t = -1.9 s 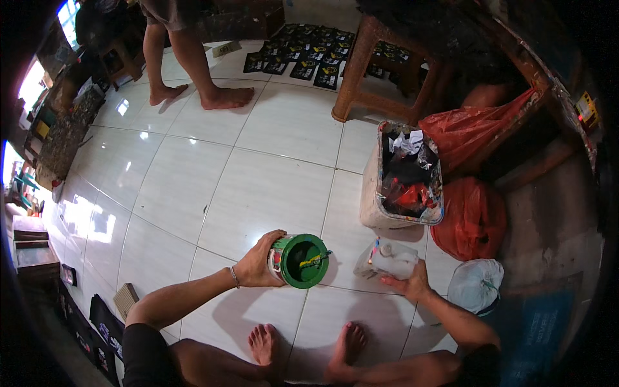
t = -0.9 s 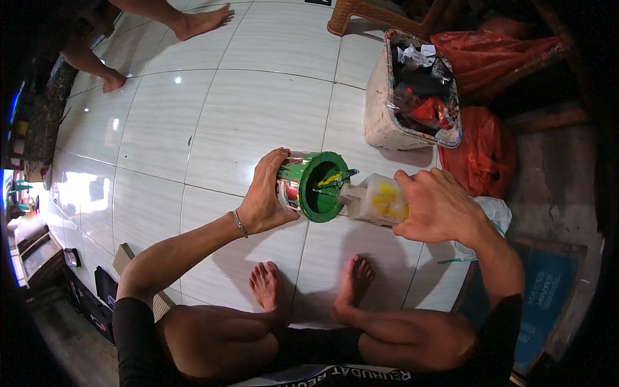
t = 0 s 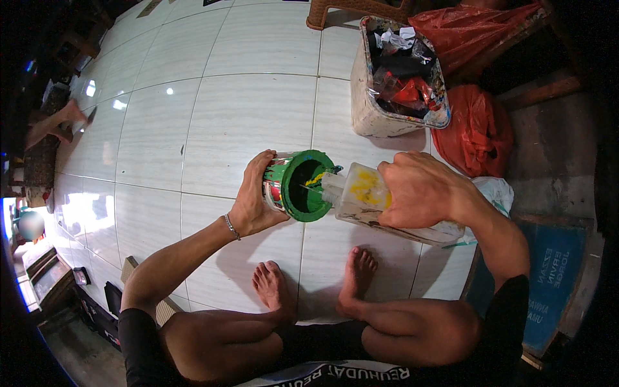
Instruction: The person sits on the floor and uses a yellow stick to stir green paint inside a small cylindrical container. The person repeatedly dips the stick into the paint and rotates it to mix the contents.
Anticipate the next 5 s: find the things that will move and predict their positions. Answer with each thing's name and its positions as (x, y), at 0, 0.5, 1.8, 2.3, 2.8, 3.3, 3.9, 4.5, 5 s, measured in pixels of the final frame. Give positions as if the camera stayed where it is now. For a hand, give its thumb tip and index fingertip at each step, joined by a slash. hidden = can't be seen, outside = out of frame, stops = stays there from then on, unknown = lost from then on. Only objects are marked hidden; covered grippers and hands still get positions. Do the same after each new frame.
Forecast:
green paint can: (301, 185) (294, 177) (302, 206) (300, 206) (306, 208) (311, 211) (315, 212) (319, 215) (320, 219)
translucent plastic jug: (389, 203) (376, 174) (383, 179) stops
yellow stirring stick: (318, 178) (313, 173) (309, 201) (302, 193) (304, 193) (306, 199) (317, 202) (327, 222) (323, 229)
left hand: (292, 212)/(273, 153) (290, 208)/(273, 150) (304, 226)/(271, 183) (304, 230)/(270, 186) (310, 230)/(278, 187) (313, 233)/(286, 190) (314, 235)/(287, 192) (316, 237)/(292, 195) (318, 240)/(295, 200)
right hand: (388, 212)/(398, 184) (389, 198)/(391, 160) (331, 211)/(336, 206) (322, 208)/(321, 202) (318, 209)/(320, 206) (316, 210)/(320, 207) (328, 213)/(335, 212) (333, 228)/(337, 227) (328, 230)/(334, 231)

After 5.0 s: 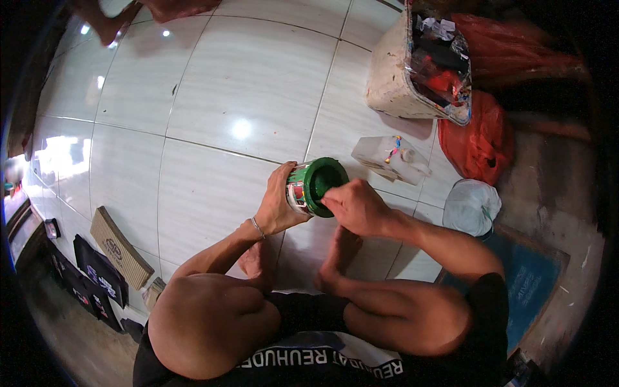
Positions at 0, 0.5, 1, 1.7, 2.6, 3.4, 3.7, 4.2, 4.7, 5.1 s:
green paint can: (316, 187) (315, 190) (313, 193) (320, 200) (328, 197) (318, 197) (314, 197) (320, 197) (317, 199) (313, 198)
yellow stirring stick: (322, 199) (318, 187) (323, 180) hidden hidden (330, 207) (326, 192) (330, 196) (326, 198) (323, 199)
left hand: (309, 209)/(293, 162) (309, 211)/(296, 163) (309, 218)/(296, 169) (311, 226)/(297, 176) (315, 223)/(306, 177) (310, 222)/(301, 174) (308, 223)/(297, 175) (312, 221)/(301, 174) (312, 222)/(299, 176) (309, 224)/(295, 177)
right hand: (327, 201)/(334, 203) (320, 189)/(328, 191) (331, 192)/(337, 195) (339, 207)/(347, 211) (341, 211)/(344, 212) (338, 212)/(340, 213) (335, 200)/(341, 200) (338, 206)/(343, 208) (335, 214)/(339, 212) (332, 209)/(337, 210)

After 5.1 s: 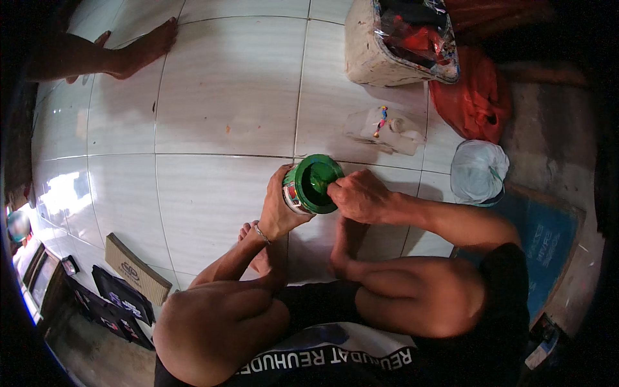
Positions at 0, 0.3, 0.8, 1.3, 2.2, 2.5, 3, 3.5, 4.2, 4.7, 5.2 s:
green paint can: (312, 184) (312, 184) (308, 189) (311, 191) (311, 181) (308, 175) (307, 172) (308, 170) (310, 175) (309, 172) (312, 178)
yellow stirring stick: (322, 184) (320, 174) (318, 184) (309, 189) (315, 185) (314, 164) (313, 172) (323, 172) (320, 159) (325, 181) (320, 190)
left hand: (314, 211)/(290, 166) (314, 209)/(289, 166) (312, 207)/(284, 163) (311, 206)/(293, 165) (311, 202)/(289, 156) (303, 197)/(283, 151) (300, 193)/(279, 149) (302, 192)/(279, 147) (303, 196)/(283, 153) (305, 195)/(283, 151) (306, 199)/(287, 155)
right hand: (333, 193)/(339, 193) (328, 186)/(334, 182) (331, 203)/(334, 200) (322, 209)/(322, 204) (327, 203)/(330, 201) (329, 180)/(328, 176) (328, 184)/(334, 183) (333, 184)/(335, 183) (330, 175)/(335, 173) (331, 188)/(338, 186) (331, 188)/(335, 189)

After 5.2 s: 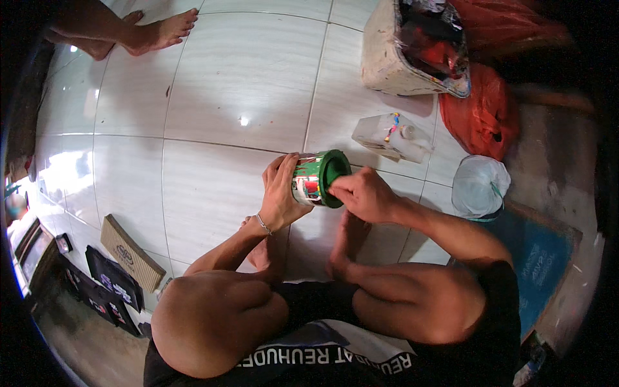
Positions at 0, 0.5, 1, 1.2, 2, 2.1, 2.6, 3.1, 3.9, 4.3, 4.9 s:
green paint can: (320, 178) (318, 174) (321, 175) (321, 179) (320, 179) (322, 178) (308, 167) (289, 161) (299, 151) (310, 159) (309, 160)
translucent plastic jug: (393, 137) (393, 137) (393, 137) (393, 137) (393, 137) (393, 137) (393, 137) (393, 136) (391, 189) (406, 203) (406, 200)
yellow stirring stick: (328, 190) (330, 162) (335, 170) (330, 186) (329, 182) (334, 164) (328, 163) (309, 156) (330, 144) (339, 155) (338, 155)
left hand: (311, 198)/(298, 153) (310, 195)/(294, 150) (313, 196)/(297, 149) (313, 198)/(298, 153) (313, 200)/(297, 153) (314, 200)/(296, 153) (307, 188)/(281, 143) (295, 179)/(269, 136) (300, 168)/(272, 131) (307, 175)/(288, 138) (308, 175)/(285, 136)
right hand: (338, 189)/(343, 191) (345, 185)/(341, 175) (344, 185)/(348, 186) (340, 183)/(346, 187) (340, 179)/(346, 182) (343, 174)/(350, 176) (360, 178)/(370, 186) (396, 157)/(415, 125) (387, 198)/(398, 166) (382, 197)/(398, 178) (380, 197)/(395, 181)

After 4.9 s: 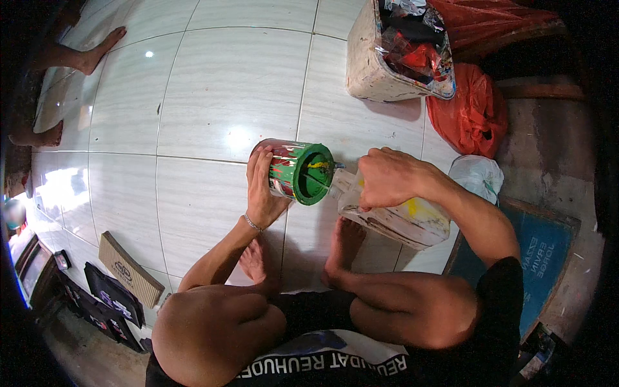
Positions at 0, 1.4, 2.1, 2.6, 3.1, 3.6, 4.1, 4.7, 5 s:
green paint can: (296, 171) (292, 165) (290, 160) (300, 173) (307, 174) (304, 169) (308, 177) stops
translucent plastic jug: (393, 206) (384, 140) stops
yellow stirring stick: (324, 165) (315, 161) (303, 160) (311, 175) (318, 161) (322, 158) (321, 172) (320, 193) (325, 185)
left hand: (297, 186)/(270, 150) (292, 183)/(255, 139) (292, 181)/(259, 138) (300, 193)/(276, 149) (300, 196)/(283, 150) (299, 192)/(282, 145) (300, 200)/(284, 152) stops
right hand: (367, 205)/(382, 187) (394, 166)/(410, 131) (329, 178)/(326, 161) (322, 178)/(323, 177) (328, 172)/(327, 168) (335, 172)/(335, 172) (333, 182)/(341, 183) (326, 189)/(332, 190) (328, 190)/(339, 191)

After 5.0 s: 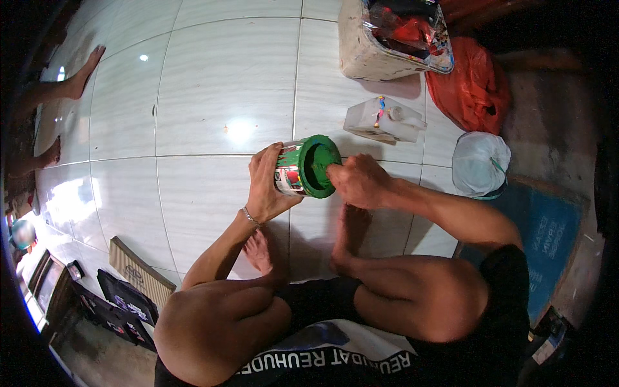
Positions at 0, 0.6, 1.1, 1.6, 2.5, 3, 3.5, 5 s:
green paint can: (307, 167) (307, 173) (309, 177) (312, 176) (312, 167) (310, 169) (314, 173) (318, 174)
yellow stirring stick: (324, 171) (312, 170) (317, 167) (318, 189) (319, 182) (320, 171) (326, 161) hidden
right hand: (328, 176)/(339, 176) (321, 174)/(328, 174) (332, 185)/(334, 177) (332, 199)/(329, 189) (324, 184)/(327, 184) (329, 170)/(334, 172) (333, 170)/(340, 175) (336, 190)/(341, 189)

